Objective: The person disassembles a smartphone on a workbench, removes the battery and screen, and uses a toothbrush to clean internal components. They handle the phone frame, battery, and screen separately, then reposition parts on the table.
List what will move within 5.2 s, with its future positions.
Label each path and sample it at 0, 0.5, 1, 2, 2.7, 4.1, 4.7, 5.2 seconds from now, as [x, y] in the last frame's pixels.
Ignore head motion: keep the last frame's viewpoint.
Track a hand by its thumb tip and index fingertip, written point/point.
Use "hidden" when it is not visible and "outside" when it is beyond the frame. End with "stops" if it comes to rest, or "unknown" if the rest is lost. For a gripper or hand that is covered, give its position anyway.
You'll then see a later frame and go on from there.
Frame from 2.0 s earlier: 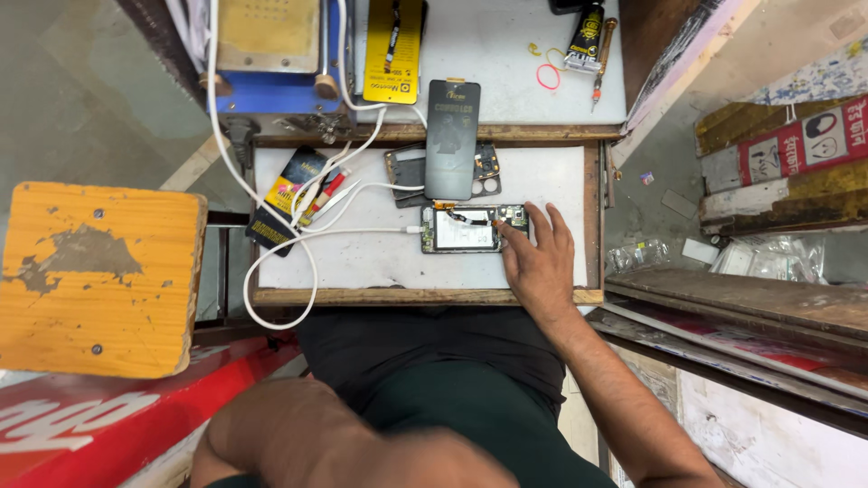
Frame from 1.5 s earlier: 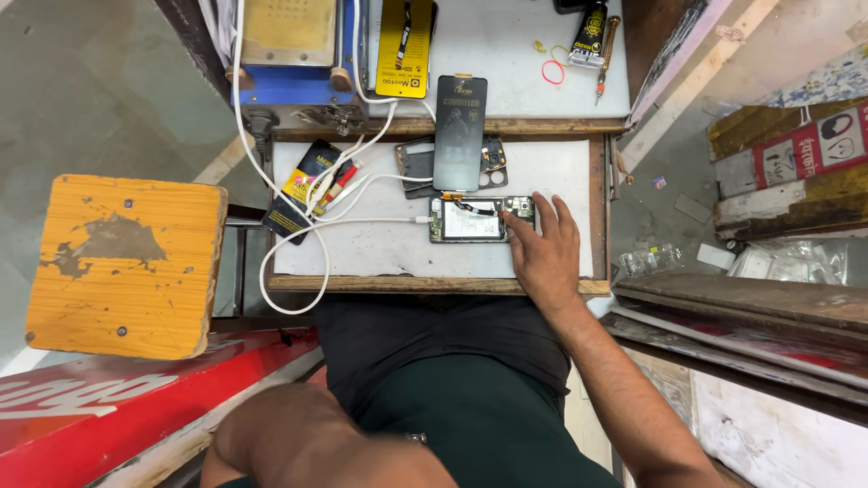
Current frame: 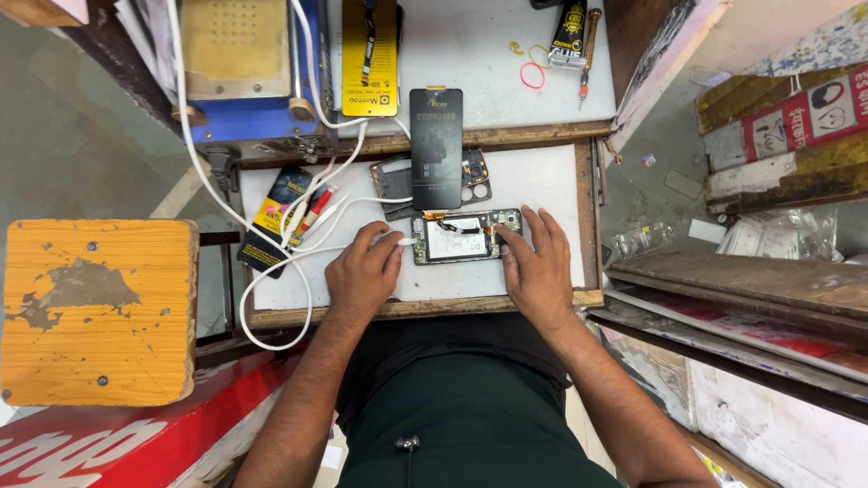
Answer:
right hand: [506, 251]/[500, 230] [511, 252]/[509, 227] [496, 254]/[512, 213] [495, 254]/[505, 206] [497, 253]/[515, 201] [508, 242]/[513, 206] [561, 170]/[515, 146] [556, 174]/[514, 150]

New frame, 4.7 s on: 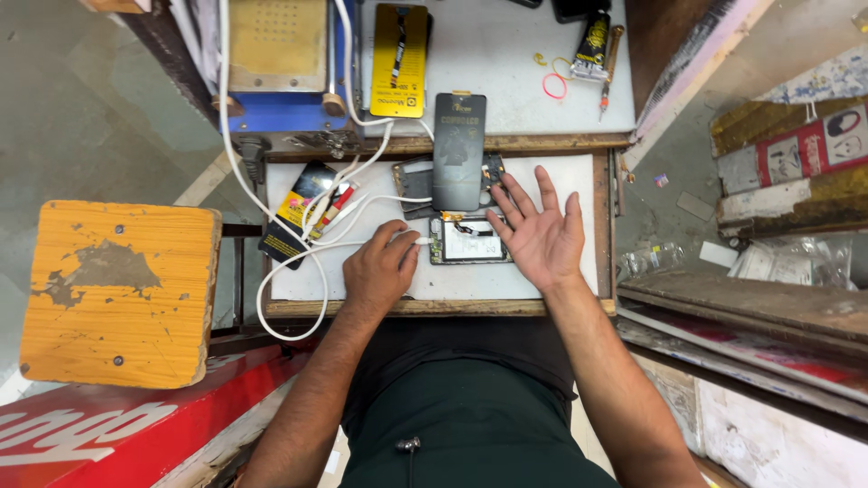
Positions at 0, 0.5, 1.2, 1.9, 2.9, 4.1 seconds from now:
black replacement LCD screen: [458, 152] [458, 152] [458, 152] [458, 152] [457, 152] [394, 207]
left hand: [418, 249]/[415, 235] [419, 247]/[416, 234] [429, 249]/[426, 234] [415, 249]/[414, 228] [447, 183]/[440, 154] [410, 249]/[396, 224]
right hand: [579, 180]/[535, 156] [575, 184]/[533, 159] [514, 271]/[526, 211] [518, 270]/[540, 232] [514, 257]/[516, 242] [518, 258]/[520, 244]

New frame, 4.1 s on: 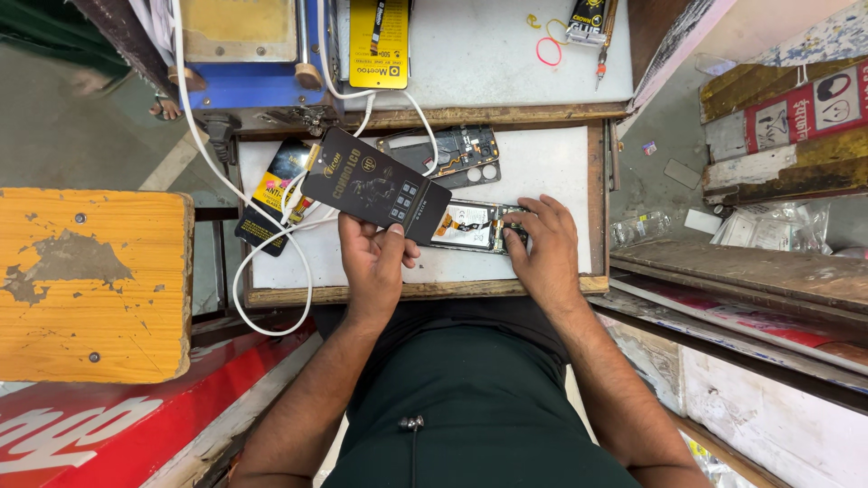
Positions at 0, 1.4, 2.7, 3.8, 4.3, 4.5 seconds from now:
black replacement LCD screen: [377, 186] [366, 215] [409, 243] [366, 220] stops
left hand: [397, 229]/[380, 202] [391, 242]/[377, 223] [432, 265]/[434, 250] [395, 248]/[382, 230] [391, 251]/[377, 235] [392, 252]/[379, 236]
right hand: [508, 234]/[510, 219] [507, 232]/[506, 221] [484, 242]/[488, 237] [569, 211]/[559, 185] [538, 240]/[528, 193] [542, 249]/[533, 204]

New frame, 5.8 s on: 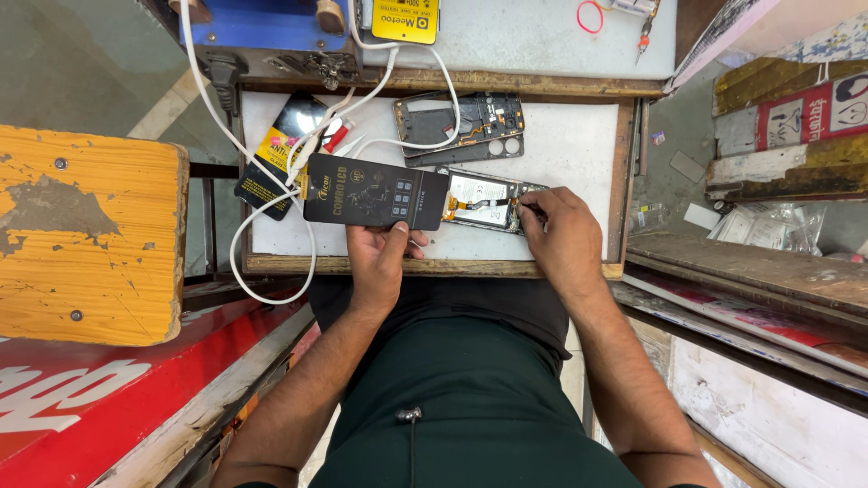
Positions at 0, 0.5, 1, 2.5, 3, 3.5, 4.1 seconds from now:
black replacement LCD screen: [376, 192] [378, 192] [391, 213] [382, 198] [381, 209] [398, 203] [420, 189]
yellow card with flex cable: [406, 14] [406, 14] [406, 14] [406, 14] outside outside outside
white screen sleeve: hidden hidden hidden hidden outside outside [479, 156]
left hand: [402, 224]/[390, 205] [403, 222]/[392, 205] [416, 238]/[410, 224] [396, 218]/[397, 203] [390, 228]/[388, 214] [406, 221]/[404, 208] [422, 200]/[416, 169]
right hand: [523, 211]/[528, 202] [520, 205]/[526, 200] [494, 242]/[489, 226] [474, 80]/[473, 55] [420, 1]/outside outside [520, 180]/[518, 177]

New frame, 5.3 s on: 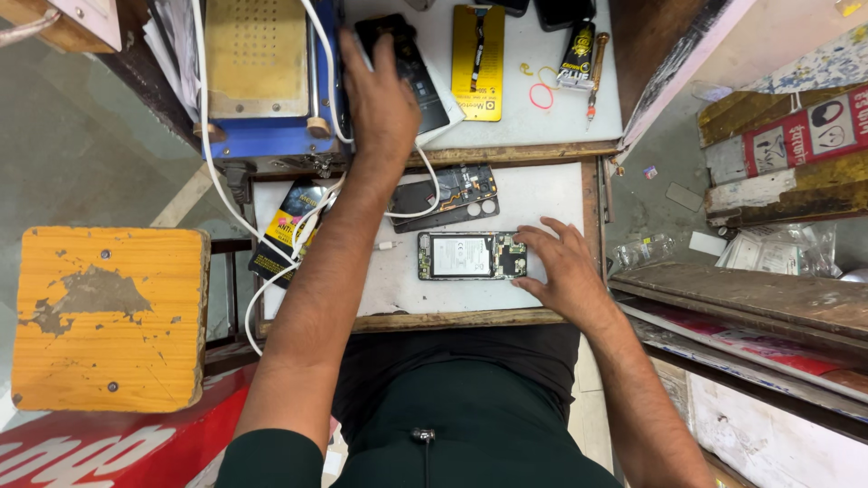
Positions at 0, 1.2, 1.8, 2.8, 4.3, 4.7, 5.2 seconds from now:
black replacement LCD screen: [410, 75] [406, 72] [406, 72] [421, 62] outside hidden hidden
yellow card with flex cable: [477, 62] [473, 50] [471, 52] [546, 225] [287, 239] [289, 281] [140, 240]
white screen sleeve: [434, 98] [414, 85] [414, 85] [441, 91] [44, 241] hidden hidden
white charging cable: [289, 268] [291, 267] [293, 265] [307, 263] stops
left hand: [409, 72]/[386, 17] [384, 259]/[382, 242] [384, 253]/[382, 235] [431, 55]/outside [35, 347]/outside [257, 299]/[268, 272] [182, 307]/[207, 271]
right hand: [515, 286]/[517, 239] [456, 94]/[475, 34] [450, 83]/[474, 6] [547, 243]/[560, 200] [305, 249]/[287, 219] [301, 292]/[280, 246] [465, 251]/[452, 229]

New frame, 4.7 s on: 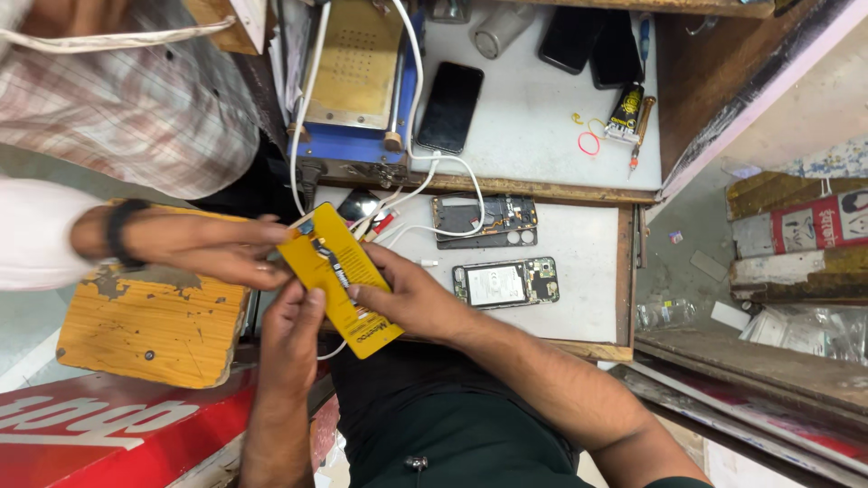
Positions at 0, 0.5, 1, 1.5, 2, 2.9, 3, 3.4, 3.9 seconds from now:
yellow card with flex cable: [340, 279] [226, 220] hidden hidden hidden hidden hidden hidden hidden
left hand: [308, 292]/[320, 270] [247, 286]/[273, 258] [468, 323]/[468, 278] [455, 317]/[450, 282] [461, 303]/[462, 285] [463, 279]/[454, 262] [465, 280]/[454, 259] [457, 282]/[446, 261] [454, 282]/[450, 265]
right hand: [351, 290]/[338, 246] [502, 278]/[492, 256] [544, 321]/[552, 262] [538, 314]/[524, 285] [539, 305]/[523, 277] [524, 277]/[531, 259] [525, 270]/[531, 255] [528, 272]/[529, 262] [536, 291]/[531, 274]

